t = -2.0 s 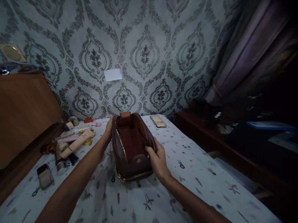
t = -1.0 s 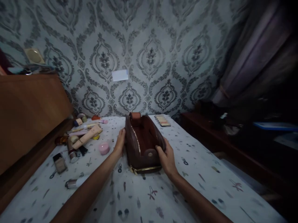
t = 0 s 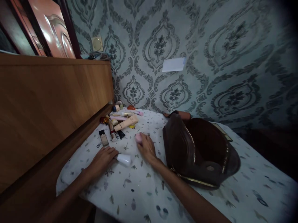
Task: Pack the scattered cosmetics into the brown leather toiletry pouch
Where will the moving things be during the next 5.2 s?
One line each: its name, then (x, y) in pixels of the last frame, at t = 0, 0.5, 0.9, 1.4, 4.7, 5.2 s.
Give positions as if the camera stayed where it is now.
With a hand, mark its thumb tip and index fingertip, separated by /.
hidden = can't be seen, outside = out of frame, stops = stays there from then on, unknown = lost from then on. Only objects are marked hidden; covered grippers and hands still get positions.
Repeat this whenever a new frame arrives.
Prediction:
small pink round jar: (139, 138) (133, 134) stops
white bottle with silver cap: (122, 159) (119, 149) (119, 150) (119, 150) (127, 143) (127, 142)
beige cosmetic tube: (126, 123) (126, 123) (128, 122) (112, 118) (126, 132) (126, 132)
left hand: (117, 158)/(118, 157) (114, 150)/(115, 146) (123, 129)/(124, 124) (110, 117)/(113, 124) (121, 104)/(121, 102) (125, 105)/(127, 103)
right hand: (139, 143)/(139, 133) (131, 138)/(134, 128) (132, 138)/(136, 128) (133, 138)/(136, 128) (125, 141)/(122, 137) unknown

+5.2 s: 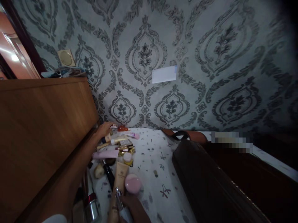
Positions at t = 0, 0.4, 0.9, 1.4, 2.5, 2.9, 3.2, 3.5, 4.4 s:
small pink round jar: (133, 184) (133, 184) (133, 184) (133, 184) (133, 184) (133, 184) (130, 184) (132, 181) (142, 184)
white bottle with silver cap: (123, 207) (123, 211) (123, 212) (122, 210) (123, 210) (126, 212) (126, 221) outside (127, 208)
clear jar with pink lid: (114, 127) (115, 130) (115, 133) stops

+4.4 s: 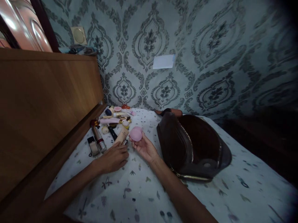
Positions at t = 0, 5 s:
small pink round jar: (136, 134) (189, 135)
white bottle with silver cap: (126, 144) (125, 153)
right hand: (141, 133)/(136, 133) (158, 178)/(170, 189)

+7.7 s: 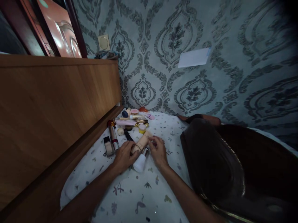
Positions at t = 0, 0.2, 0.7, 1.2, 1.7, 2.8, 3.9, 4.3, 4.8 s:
cream jar with navy lid: (125, 113) (125, 113) (125, 113) (125, 113) (125, 113) (128, 113) (140, 116) (152, 131) (148, 138)
amber jar with gold lid: (111, 124) (111, 124) (111, 124) (111, 122) (111, 120) (138, 134) stops
left hand: (137, 151)/(137, 148) (133, 143)/(135, 141) (126, 122)/(127, 119) (110, 126)/(116, 122) (111, 124)/(112, 119) (133, 117)/(131, 117) (141, 108)/(141, 113) (155, 128)/(157, 123) (155, 142)/(155, 129)
right hand: (149, 141)/(148, 139) (150, 143)/(147, 141) (151, 142)/(147, 141) (151, 142)/(147, 141) (151, 142)/(147, 141) (151, 142)/(147, 141) (155, 138)/(152, 136) (154, 137)/(162, 130) (147, 143)/(156, 132)

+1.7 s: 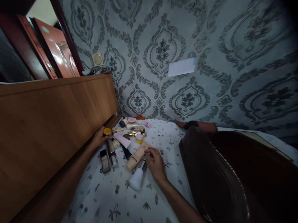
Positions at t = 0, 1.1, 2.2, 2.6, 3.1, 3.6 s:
cream jar with navy lid: (123, 123) (124, 123) (136, 125) (149, 141) (146, 150) (254, 151)
amber jar with gold lid: (107, 132) (134, 146) stops
left hand: (108, 137)/(108, 130) (129, 128)/(128, 128) (136, 118)/(137, 123) (150, 139)/(152, 134) (150, 155)/(151, 141) (159, 163)/(155, 155)
right hand: (148, 154)/(144, 152) (148, 154)/(144, 153) (151, 150)/(148, 147) (150, 149)/(158, 140) (143, 156)/(152, 144) (244, 160)/(253, 140)

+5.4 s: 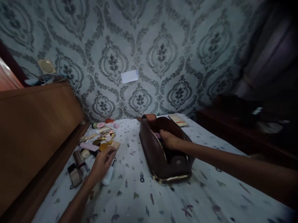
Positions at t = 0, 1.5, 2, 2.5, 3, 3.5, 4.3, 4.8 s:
clear jar with pink lid: (101, 125) hidden (127, 142) (138, 143) (175, 140) (176, 154) (179, 156) hidden
right hand: (155, 134)/(156, 133) (126, 157)/(126, 143) (128, 167)/(128, 144) (144, 150)/(142, 134) (196, 134)/(189, 126) (205, 153)/(196, 146) (200, 141)/(189, 137) (168, 155)/(161, 142)

